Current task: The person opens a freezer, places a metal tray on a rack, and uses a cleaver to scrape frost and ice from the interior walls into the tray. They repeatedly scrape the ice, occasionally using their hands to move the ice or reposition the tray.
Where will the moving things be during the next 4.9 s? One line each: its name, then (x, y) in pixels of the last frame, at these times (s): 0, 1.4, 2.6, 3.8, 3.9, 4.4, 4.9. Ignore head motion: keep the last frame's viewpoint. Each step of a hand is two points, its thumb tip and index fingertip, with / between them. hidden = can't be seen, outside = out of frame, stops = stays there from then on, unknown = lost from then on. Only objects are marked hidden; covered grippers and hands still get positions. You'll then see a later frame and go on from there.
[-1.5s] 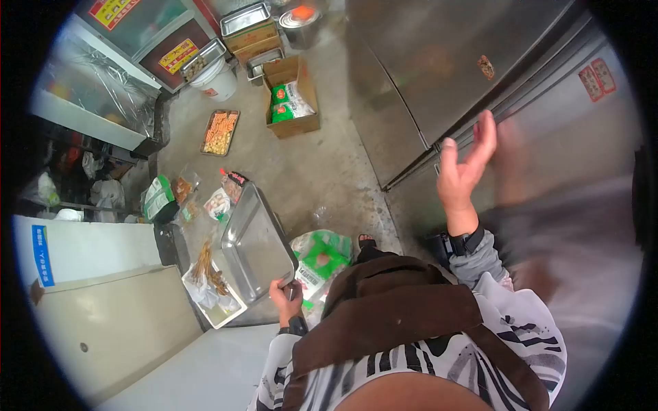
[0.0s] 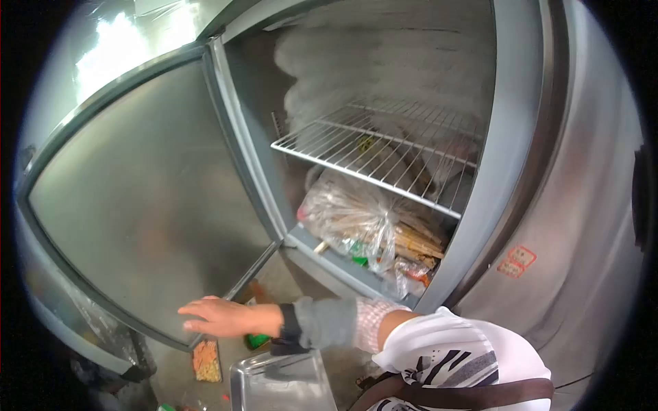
stainless steel freezer door: (144, 195) (173, 143) stops
rectangular metal tray: (282, 388) (159, 266) (304, 115) (224, 122) stops
cleaver with wooden handle: hidden (216, 303) (246, 266) (223, 202) (228, 193) (248, 103) (247, 83)
left hand: (296, 405)/(305, 406) (203, 284)/(220, 300) (232, 277)/(241, 277) (219, 244)/(230, 233) (225, 241)/(236, 225) (277, 174)/(277, 170) (274, 192)/(276, 190)
right hand: (198, 326)/(192, 308) (194, 306)/(209, 293) (282, 140)/(287, 134) (194, 260)/(219, 245) (200, 258)/(226, 240) (267, 152)/(269, 127) (272, 127)/(270, 106)

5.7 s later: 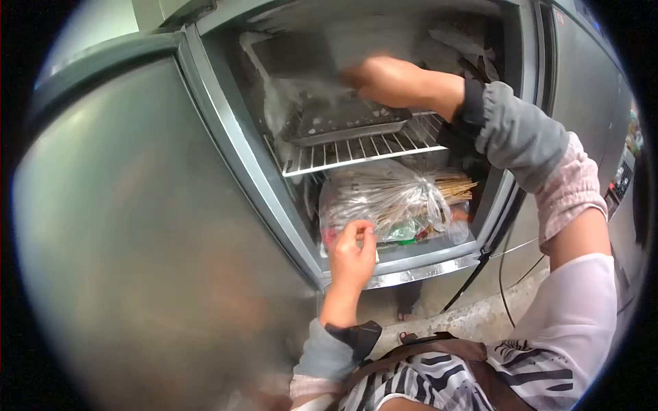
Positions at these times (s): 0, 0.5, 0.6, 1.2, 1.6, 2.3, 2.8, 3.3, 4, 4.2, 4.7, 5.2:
cleaver with wooden handle: (306, 58) (305, 55) (312, 72) (320, 97) (323, 105) (306, 91) (333, 80) (294, 108) (293, 87) (281, 82) (294, 78) (319, 84)
left hand: (366, 230)/(366, 227) (352, 234)/(351, 230) (354, 236)/(353, 232) (363, 241)/(362, 237) (377, 241)/(377, 236) (348, 246)/(348, 243) (353, 252)/(353, 248) (336, 276)/(337, 272) (308, 281)/(308, 273) (304, 281)/(305, 275) (305, 280)/(307, 275) (311, 261)/(312, 256)
right hand: (366, 93)/(352, 82) (361, 87)/(345, 72) (375, 103)/(356, 85) (392, 126)/(369, 110) (394, 140)/(374, 122) (355, 123)/(342, 112) (384, 136)/(370, 114) (329, 153)/(316, 130) (345, 117)/(337, 88) (339, 102)/(329, 76) (346, 83)/(331, 64) (382, 113)/(355, 91)

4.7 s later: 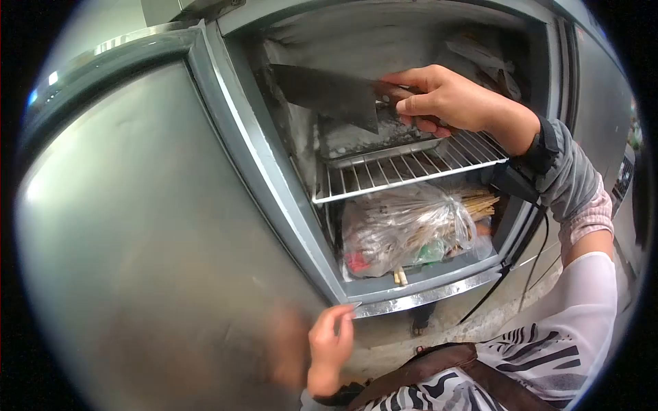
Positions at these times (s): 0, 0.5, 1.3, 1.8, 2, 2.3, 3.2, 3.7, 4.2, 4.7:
rectangular metal tray: (375, 136) (375, 136) (375, 136) (375, 136) (375, 136) (375, 136) (362, 114) (373, 119) (370, 140) (365, 123)
cleaver with wooden handle: (337, 95) (365, 103) (346, 115) (334, 87) (342, 74) (353, 72) (318, 71) (343, 80) (335, 101) (320, 78)
left hand: (345, 314)/(347, 309) (353, 296)/(355, 291) (336, 315)/(338, 312) (335, 314)/(339, 310) (338, 308)/(341, 303) (346, 284)/(347, 277) (389, 164)/(368, 140) (386, 157)/(369, 136) (376, 172)/(374, 159) (363, 154)/(357, 145)
right hand: (400, 104)/(376, 81) (434, 138)/(400, 111) (409, 128)/(394, 108) (383, 95)/(372, 77) (388, 79)/(375, 66) (391, 86)/(377, 71) (338, 80)/(334, 76) (378, 78)/(368, 74) (359, 101)/(360, 100) (333, 75)/(334, 74)

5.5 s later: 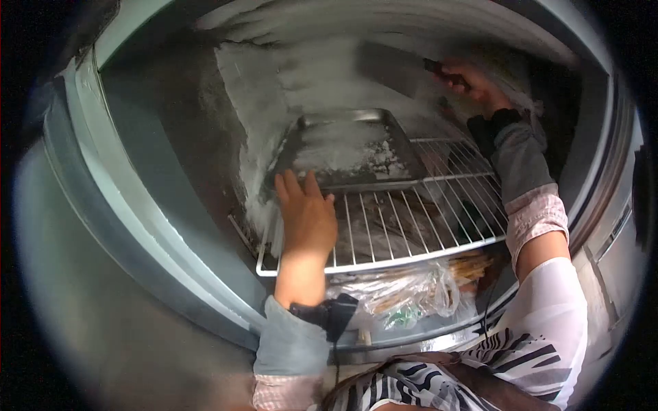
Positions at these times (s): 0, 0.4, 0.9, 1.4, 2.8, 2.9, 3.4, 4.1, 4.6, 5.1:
cleaver with wooden handle: (396, 68) (386, 75) (377, 80) (372, 72) (347, 71) (352, 73) (344, 78) (365, 72) (345, 84) (340, 76)
left hand: (330, 197)/(308, 175) (325, 194)/(300, 176) (323, 195)/(295, 178) (327, 193)/(295, 179) (319, 190)/(288, 181) (318, 191)/(288, 182) (319, 191)/(294, 181) stops
right hand: (441, 69)/(435, 67) (433, 67)/(426, 65) (426, 72)/(416, 70) (421, 65)/(413, 58) (389, 60)/(382, 58) (399, 63)/(390, 60) (385, 64)/(377, 60) (417, 56)/(406, 54) (390, 68)/(381, 65) (383, 66)/(377, 65)

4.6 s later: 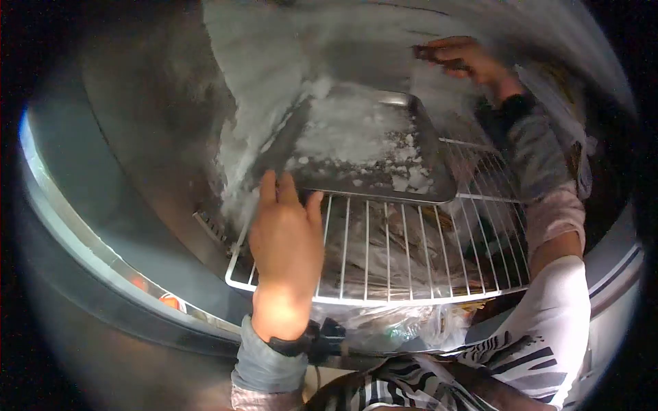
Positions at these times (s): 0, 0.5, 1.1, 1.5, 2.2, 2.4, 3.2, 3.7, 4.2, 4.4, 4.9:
rectangular metal tray: (358, 142) (360, 143) (364, 140) (359, 140) (356, 142) (356, 141) (354, 143) (364, 143) (362, 144) (372, 142) (381, 138)
cleaver with wooden handle: (376, 64) (372, 53) (414, 36) (392, 36) (392, 32) (354, 25) (308, 24) (324, 45) (417, 63) (481, 123) (527, 278)
left hand: (316, 194)/(284, 178) (317, 194)/(289, 178) (319, 197)/(293, 177) (320, 196)/(292, 178) (319, 197)/(292, 178) (321, 196)/(293, 176) (321, 197)/(292, 178) (318, 201)/(306, 178) (325, 206)/(309, 185) (324, 205)/(302, 179) (351, 211)/(331, 177)
right hand: (435, 55)/(425, 50) (426, 51)/(419, 48) (469, 42)/(462, 38) (448, 33)/(440, 30) (448, 31)/(441, 27) (409, 19)/(404, 14) (342, 34)/(334, 24) (352, 61)/(350, 56) (475, 97)/(460, 94) (543, 212)/(521, 200) (532, 366)/(533, 319)

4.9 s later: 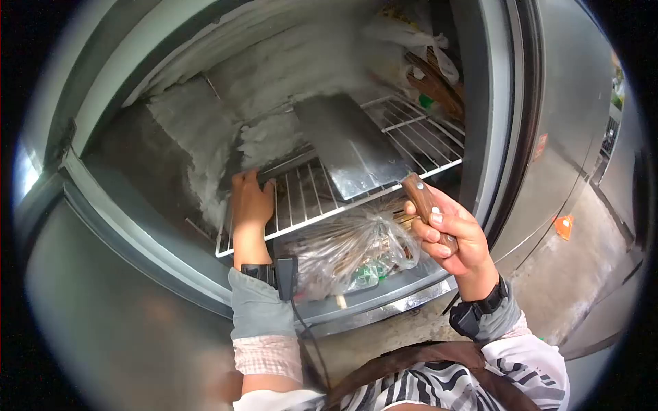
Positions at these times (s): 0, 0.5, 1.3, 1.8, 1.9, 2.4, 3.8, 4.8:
rectangular metal tray: (288, 134) (305, 126) (334, 126) (334, 126) (334, 126) (321, 128) (347, 115) (325, 118)
cleaver with wooden handle: (358, 152) (368, 142) (306, 122) (262, 97) (258, 96) (236, 89) (282, 92) (288, 78)
left hand: (271, 182)/(253, 169) (285, 168)/(273, 158) (344, 162)/(348, 164) (254, 119)/(262, 126) (250, 119)/(253, 124) (237, 105)/(238, 112) (266, 109)/(274, 115) (281, 99)/(287, 104)
right hand: (436, 218)/(414, 183) (437, 203)/(422, 167) (342, 213)/(345, 160) (389, 184)/(386, 142) (382, 176)/(380, 135) (322, 185)/(311, 177) (408, 171)/(404, 158) (341, 160)/(354, 133)

